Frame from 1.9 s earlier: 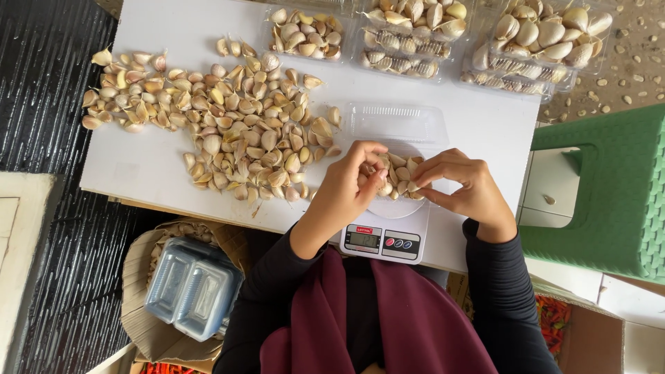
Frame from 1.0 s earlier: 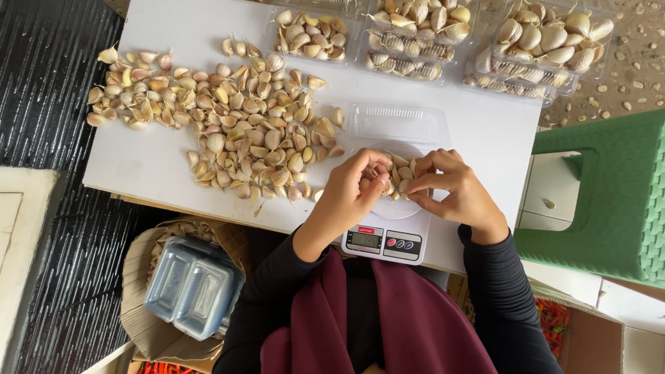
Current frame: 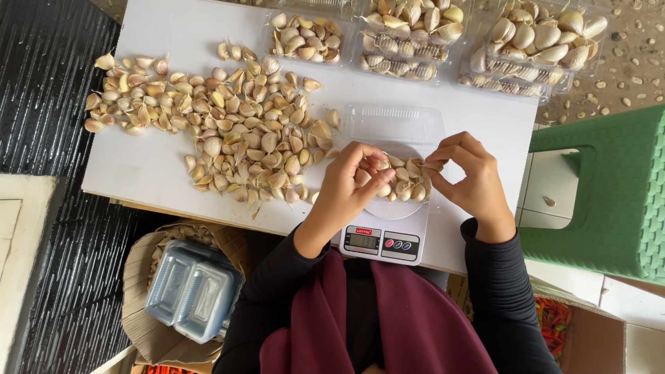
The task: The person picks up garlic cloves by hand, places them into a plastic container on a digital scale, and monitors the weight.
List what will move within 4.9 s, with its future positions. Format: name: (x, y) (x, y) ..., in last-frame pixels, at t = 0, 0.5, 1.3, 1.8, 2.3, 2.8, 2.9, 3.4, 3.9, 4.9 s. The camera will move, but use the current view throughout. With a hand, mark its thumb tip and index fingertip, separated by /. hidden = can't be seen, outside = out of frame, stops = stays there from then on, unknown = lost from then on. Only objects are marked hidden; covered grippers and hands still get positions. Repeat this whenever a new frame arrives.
slender cream garlic clove: hidden hidden hidden hidden hidden hidden hidden hidden (394, 180) (432, 156)
left hand: (391, 172)/(383, 159) (376, 163)/(371, 155) (384, 167)/(392, 164) (404, 166)/(422, 152) (412, 169)/(425, 153) (386, 165)/(392, 151) (378, 162)/(386, 151) (378, 165)/(379, 148) (394, 185)/(406, 156) (411, 171)/(408, 152)
right hand: (431, 167)/(429, 160) (425, 169)/(423, 163) (422, 166)/(425, 159) (398, 197)/(406, 181) (402, 196)/(415, 181) (435, 168)/(435, 154) (428, 170)/(433, 158) (428, 166)/(430, 164) (408, 183)/(411, 168) (433, 161)/(436, 150)

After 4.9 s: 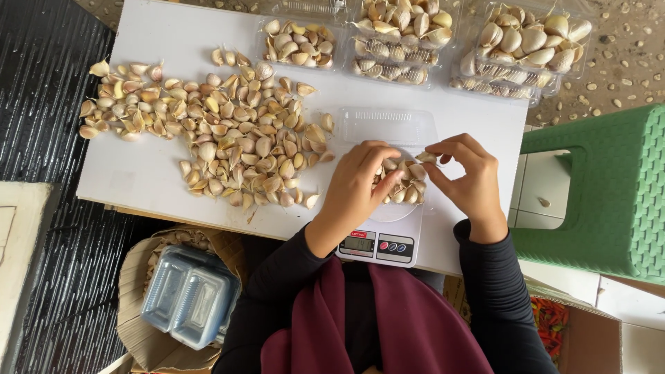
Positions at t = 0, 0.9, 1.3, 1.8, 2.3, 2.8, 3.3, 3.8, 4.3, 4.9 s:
pale pointed garlic clove: (311, 199) (311, 199) (311, 199) (311, 199) (311, 199) (311, 200) (311, 201) (359, 190) (404, 178) (407, 183)
slender cream garlic clove: (425, 157) (405, 163) (409, 165) hidden hidden hidden hidden hidden hidden hidden
left hand: (404, 171)/(400, 152) (401, 185)/(403, 173) (405, 189)/(412, 171) (402, 190)/(405, 181) (406, 196)/(404, 190) (330, 188)/(333, 170) (308, 205)/(319, 187) (364, 193)/(371, 184) (414, 180)/(410, 165) (396, 180)/(404, 179)
right hand: (425, 162)/(429, 150) (419, 166)/(415, 163) (432, 159)/(421, 159) (424, 177)/(421, 172) (414, 190)/(415, 184) (414, 182)/(418, 176) (405, 180)/(408, 175) (411, 175)/(412, 167) (409, 186)/(417, 176) (417, 184)/(414, 180)

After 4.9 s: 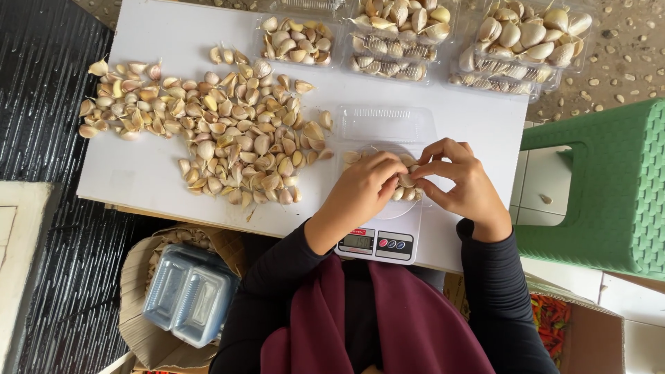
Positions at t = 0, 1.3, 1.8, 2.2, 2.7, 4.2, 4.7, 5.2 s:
plump garlic clove: hidden hidden hidden hidden hidden hidden (341, 172) (403, 181)
left hand: (395, 177)/(403, 176) (394, 177)/(399, 177) (402, 182)/(406, 182) (403, 189)/(406, 184) (311, 190)/(293, 148) (294, 165)/(293, 156) (341, 177)/(342, 159) (391, 188)/(399, 168)
right hand: (417, 181)/(414, 177) (415, 173)/(421, 167) (412, 180)/(413, 170) (417, 173)/(415, 167) (401, 175)/(402, 166) (403, 167)/(402, 162) (401, 179)/(401, 169) (403, 192)/(404, 167)

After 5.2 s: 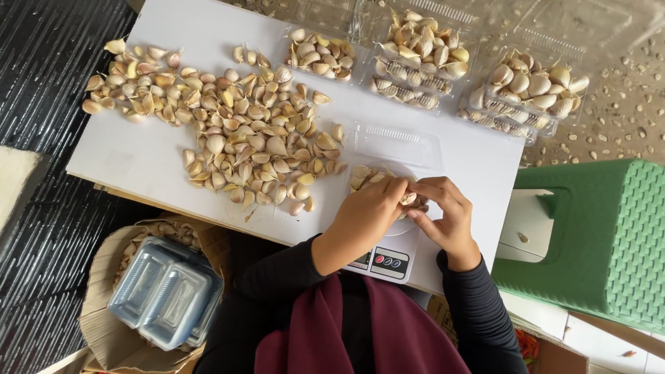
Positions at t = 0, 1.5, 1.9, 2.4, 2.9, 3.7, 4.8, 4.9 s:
plump garlic clove: (408, 197) (425, 179) (425, 178) (423, 175) (303, 169) hidden hidden hidden
ivory garlic clove: hidden hidden (354, 176) (308, 177) (277, 189) (363, 208) (327, 185) (325, 184)
small tan garlic clove: hidden hidden hidden (317, 175) (290, 184) (380, 207) (422, 181) (422, 180)
left hand: (395, 203)/(406, 184) (386, 186)/(394, 169) (350, 173)/(366, 158) (314, 188)/(322, 160) (290, 193)/(287, 169) (376, 219)/(380, 189) (330, 188)/(341, 159) (327, 190)/(339, 156)
right hand: (407, 208)/(412, 184) (419, 186)/(424, 168) (420, 185)/(425, 168) (418, 182)/(425, 166) (313, 174)/(306, 157) (380, 218)/(388, 206) (431, 183)/(426, 179) (432, 183)/(427, 175)

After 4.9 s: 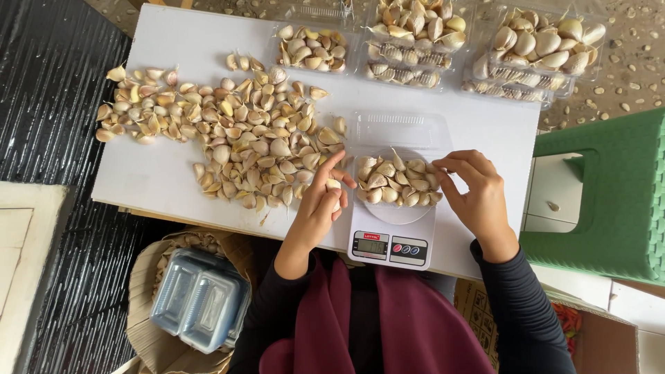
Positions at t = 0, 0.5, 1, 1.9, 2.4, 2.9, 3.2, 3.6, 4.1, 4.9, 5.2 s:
slender beige garlic clove: hidden hidden hidden hidden hidden (318, 176) (344, 183) (367, 174) (369, 174) hidden hidden
left hand: (335, 191)/(343, 155) (352, 174)/(361, 153) (341, 180)/(354, 158) (291, 189)/(294, 164) (283, 195)/(289, 161) (321, 189)/(311, 165) (354, 190)/(341, 175) (344, 182)/(345, 168) (355, 188)/(364, 177) (282, 190)/(282, 175) (269, 187)/(272, 179)
right hand: (442, 170)/(436, 162) (437, 177)/(433, 173) (401, 182)/(400, 169) (336, 180)/(329, 158) (330, 163)/(325, 154) (319, 170)/(316, 164) (348, 192)/(348, 179) (377, 176)/(373, 168) (377, 171)/(376, 169) (346, 157)/(335, 146) (340, 158)/(329, 155)

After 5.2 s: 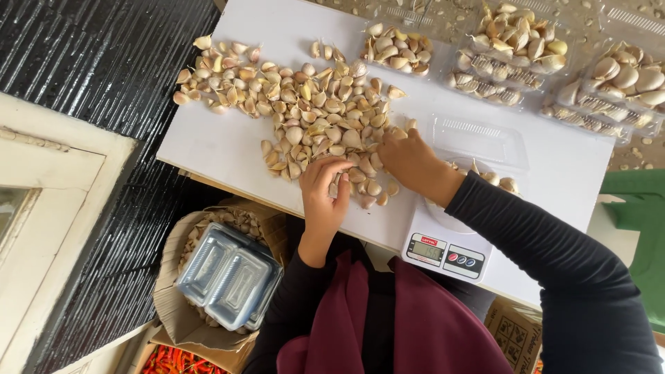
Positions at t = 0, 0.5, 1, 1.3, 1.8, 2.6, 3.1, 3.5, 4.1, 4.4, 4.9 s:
small beige garlic clove: (377, 160) (389, 140) (467, 182) (437, 189) (432, 190) hidden hidden hidden hidden hidden hidden
small pinkish garlic clove: hidden hidden hidden hidden hidden (387, 195) (387, 195) (369, 191) (452, 177) (452, 199) (456, 203)
left hand: (346, 173)/(354, 165) (349, 180)/(357, 172) (397, 198)/(407, 189) (414, 208)/(424, 196) (417, 209)/(426, 197) (387, 194)/(392, 184) (371, 215)/(370, 192) (365, 205)/(360, 196) (381, 211)/(384, 196) (413, 222)/(421, 202) (417, 219)/(425, 203)
right hand: (401, 160)/(390, 155) (399, 146)/(399, 150) (465, 192)/(464, 188) (442, 196)/(441, 195) (442, 204)/(437, 203) (442, 205)/(441, 204) (405, 199)/(399, 191) (384, 199)/(380, 201) (445, 179)/(441, 168) (434, 202)/(433, 195) (436, 209)/(436, 205)

